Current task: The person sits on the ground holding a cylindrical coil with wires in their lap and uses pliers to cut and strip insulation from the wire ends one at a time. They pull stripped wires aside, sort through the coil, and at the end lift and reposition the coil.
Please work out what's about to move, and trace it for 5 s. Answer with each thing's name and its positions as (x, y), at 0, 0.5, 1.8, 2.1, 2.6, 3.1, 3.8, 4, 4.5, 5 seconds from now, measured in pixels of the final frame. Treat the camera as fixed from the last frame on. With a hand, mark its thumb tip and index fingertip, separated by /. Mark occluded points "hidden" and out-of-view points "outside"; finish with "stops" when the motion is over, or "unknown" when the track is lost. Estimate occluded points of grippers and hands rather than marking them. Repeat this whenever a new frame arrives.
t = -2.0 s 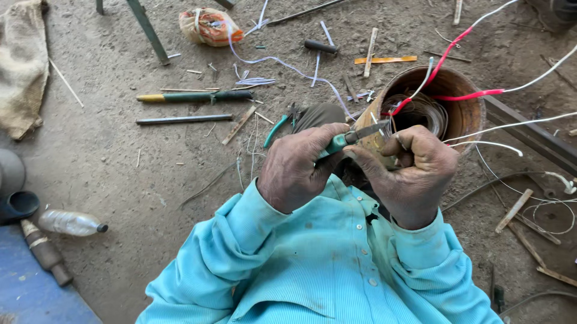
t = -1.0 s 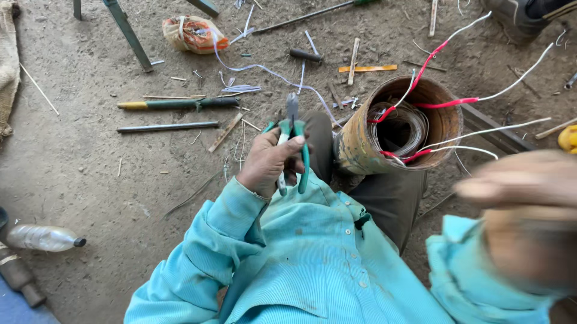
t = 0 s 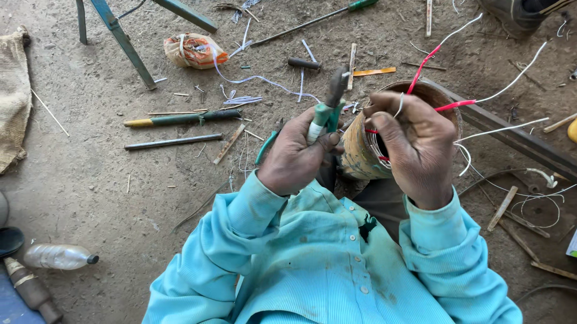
green-handled cutting pliers: (326, 111) (290, 145) (331, 117) (335, 115) (329, 118) (328, 117) (316, 134) (316, 123) (336, 89) (325, 129)
rusty cylindrical coil with red and white wires: (397, 133) (402, 130) (371, 135) (373, 134) (376, 133) (379, 134) (421, 127) (417, 130) (413, 131) (405, 135)
left hand: (339, 137)/(344, 120) (296, 166)/(301, 157) (324, 138)/(323, 97) (327, 135)/(327, 90) (321, 138)/(324, 102) (320, 136)/(325, 107) (334, 152)/(317, 146) (335, 133)/(317, 123) (338, 91)/(341, 86) (316, 143)/(312, 118)
right hand: (377, 116)/(382, 88) (425, 93)/(433, 64) (397, 113)/(393, 113) (385, 100)/(384, 101) (372, 99)/(371, 100) (372, 97)/(372, 101) (362, 126)/(362, 122) (355, 134)/(356, 130) (350, 151)/(347, 148) (365, 131)/(357, 124)

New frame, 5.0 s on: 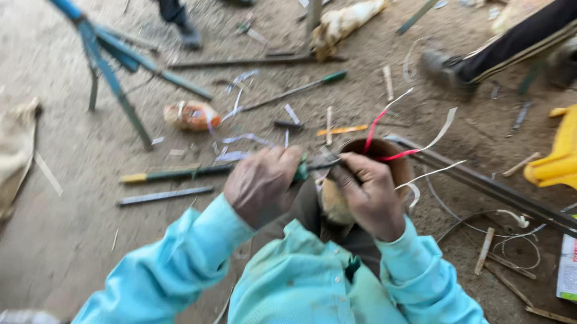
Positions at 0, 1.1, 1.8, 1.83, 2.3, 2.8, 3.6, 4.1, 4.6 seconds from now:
green-handled cutting pliers: (303, 169) (274, 163) (293, 170) (292, 169) (262, 160) (296, 161) (348, 121) (346, 114) (316, 134)
left hand: (296, 181)/(292, 161) (284, 168)/(278, 163) (298, 179)/(292, 163) (297, 177)/(291, 161) (277, 161)/(275, 169) (308, 164)/(306, 168) (359, 128)/(355, 132) (356, 120)/(349, 120) (326, 134)/(324, 139)
right hand: (333, 168)/(326, 164) (300, 174)/(332, 178) (300, 178)/(338, 185) (301, 177)/(339, 186) (325, 171)/(323, 168) (533, 211)/(539, 197) (399, 185)/(414, 163) (408, 174)/(414, 146) (396, 176)/(390, 144)

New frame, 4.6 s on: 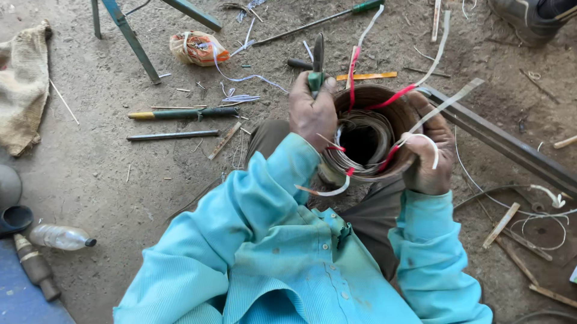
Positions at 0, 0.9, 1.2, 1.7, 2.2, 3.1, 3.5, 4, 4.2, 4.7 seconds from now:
green-handled cutting pliers: (316, 77) (297, 128) (301, 155) (277, 108) (290, 107) (302, 112) (305, 115) (316, 111) (319, 110) (308, 107)
rusty cylindrical coil with red and white wires: (368, 135) (361, 150) (359, 166) (360, 156) (335, 154) (331, 169) stops
left hand: (330, 78)/(327, 85) (311, 123)/(311, 122) (316, 154)/(314, 145) (294, 103)/(302, 102) (315, 118)/(302, 114) (322, 116)/(320, 112) (324, 122)/(324, 112) (339, 119)/(337, 109) (342, 121)/(338, 110) (331, 115)/(331, 103)
right hand: (410, 143)/(412, 99) (400, 125)/(393, 96) (406, 135)/(396, 112) (398, 124)/(396, 100) (390, 143)/(393, 134) (319, 146)/(312, 127) (323, 144)/(315, 130) (331, 137)/(336, 137) (333, 134)/(339, 135) (327, 144)/(331, 139)

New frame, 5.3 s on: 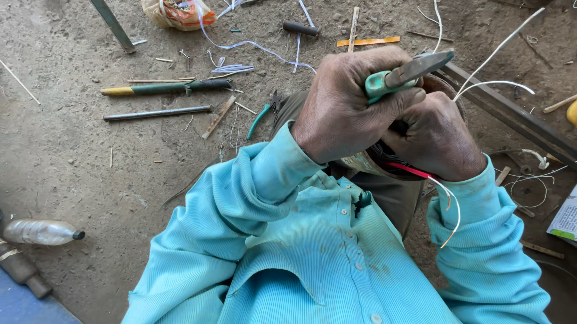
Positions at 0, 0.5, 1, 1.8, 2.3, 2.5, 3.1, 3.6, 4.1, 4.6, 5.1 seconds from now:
green-handled cutting pliers: (388, 83) (388, 82) (384, 80) (300, 120) (366, 103) (363, 108) (360, 105) (355, 104) (353, 93) (349, 91) (339, 93)
rusty cylindrical coil with red and white wires: (397, 142) (395, 142) (395, 136) (380, 137) (399, 146) (405, 147) (389, 157) (385, 153) (388, 146) (380, 148) (386, 148)
left hand: (417, 100)/(417, 85) (413, 95)/(411, 85) (414, 97)/(413, 86) (321, 125)/(323, 115) (393, 116)/(397, 106) (397, 119)/(404, 104) (394, 118)/(393, 110) (386, 121)/(391, 106) (381, 120)/(386, 103) (375, 111)/(379, 96) (371, 109)/(364, 107)
right hand: (378, 129)/(382, 117) (380, 121)/(388, 117) (372, 117)/(380, 104) (394, 64)/(393, 55) (399, 83)/(415, 74) (394, 93)/(409, 92) (402, 87)/(401, 96) (387, 100)/(382, 89) (387, 98)/(384, 93) (380, 104)/(380, 76) (443, 89)/(464, 81)

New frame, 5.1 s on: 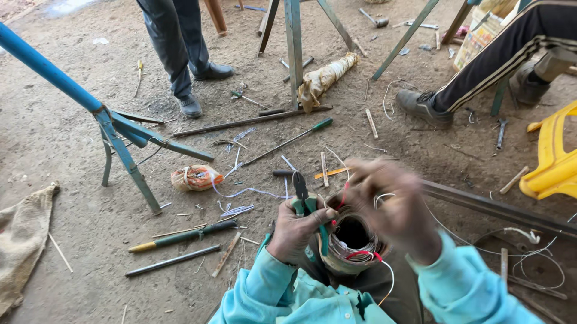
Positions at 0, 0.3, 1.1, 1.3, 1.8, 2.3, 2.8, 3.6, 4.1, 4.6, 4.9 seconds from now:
green-handled cutting pliers: (306, 205) (310, 208) (273, 235) (276, 232) (300, 235) (303, 229) (291, 239) (310, 202) (303, 204) (286, 220) (301, 206)
rusty cylindrical coil with red and white wires: (352, 238) (348, 242) (341, 232) (340, 233) (345, 229) (345, 226) (357, 221) (357, 224) (355, 226) (354, 212) (352, 212)
left hand: (330, 212)/(326, 212) (333, 213)/(331, 212) (285, 245)/(284, 231) (294, 243)/(297, 236) (308, 244)/(305, 234) (314, 233)/(311, 217) (304, 234)/(304, 233) (329, 208)/(322, 202) (316, 203)/(316, 206) (305, 213)/(305, 214) (317, 196)/(318, 195)
right hand: (341, 187)/(351, 181) (326, 210)/(329, 208) (330, 206)/(325, 199) (329, 206)/(322, 203) (332, 209)/(329, 204) (330, 211)/(326, 205) (324, 209)/(319, 205) (322, 216)/(316, 209) (322, 214)/(317, 208) (320, 211)/(317, 205) (316, 209)/(311, 202)

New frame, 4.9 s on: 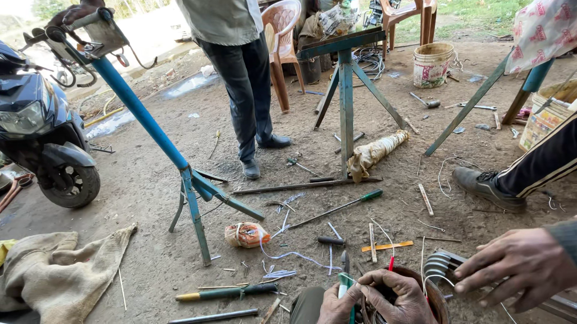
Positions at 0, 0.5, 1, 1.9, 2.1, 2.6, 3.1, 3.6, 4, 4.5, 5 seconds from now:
green-handled cutting pliers: (345, 282) (345, 283) (340, 288) (359, 219) hidden hidden hidden hidden hidden hidden hidden
rusty cylindrical coil with red and white wires: (404, 300) (386, 295) (394, 318) (393, 314) (389, 313) (398, 315) (408, 317) (411, 319) (411, 316) (406, 318) (406, 318)
left hand: (364, 274)/(365, 273) (364, 276)/(365, 281) (351, 291)/(353, 293) (375, 228)/(372, 221) (390, 207)/(381, 184) (380, 282)/(386, 273) (382, 283)/(389, 272) (383, 284)/(389, 272) (383, 283)/(389, 272) (383, 284)/(391, 274) (377, 278)/(386, 271)
right hand: (361, 288)/(357, 279) (420, 263)/(421, 241) (368, 275)/(375, 266) (386, 272)/(392, 250) (385, 271)/(389, 256) (388, 271)/(389, 259) outside (474, 309)/(472, 306) (452, 296)/(453, 284) (454, 314)/(466, 301) (456, 315)/(465, 300)

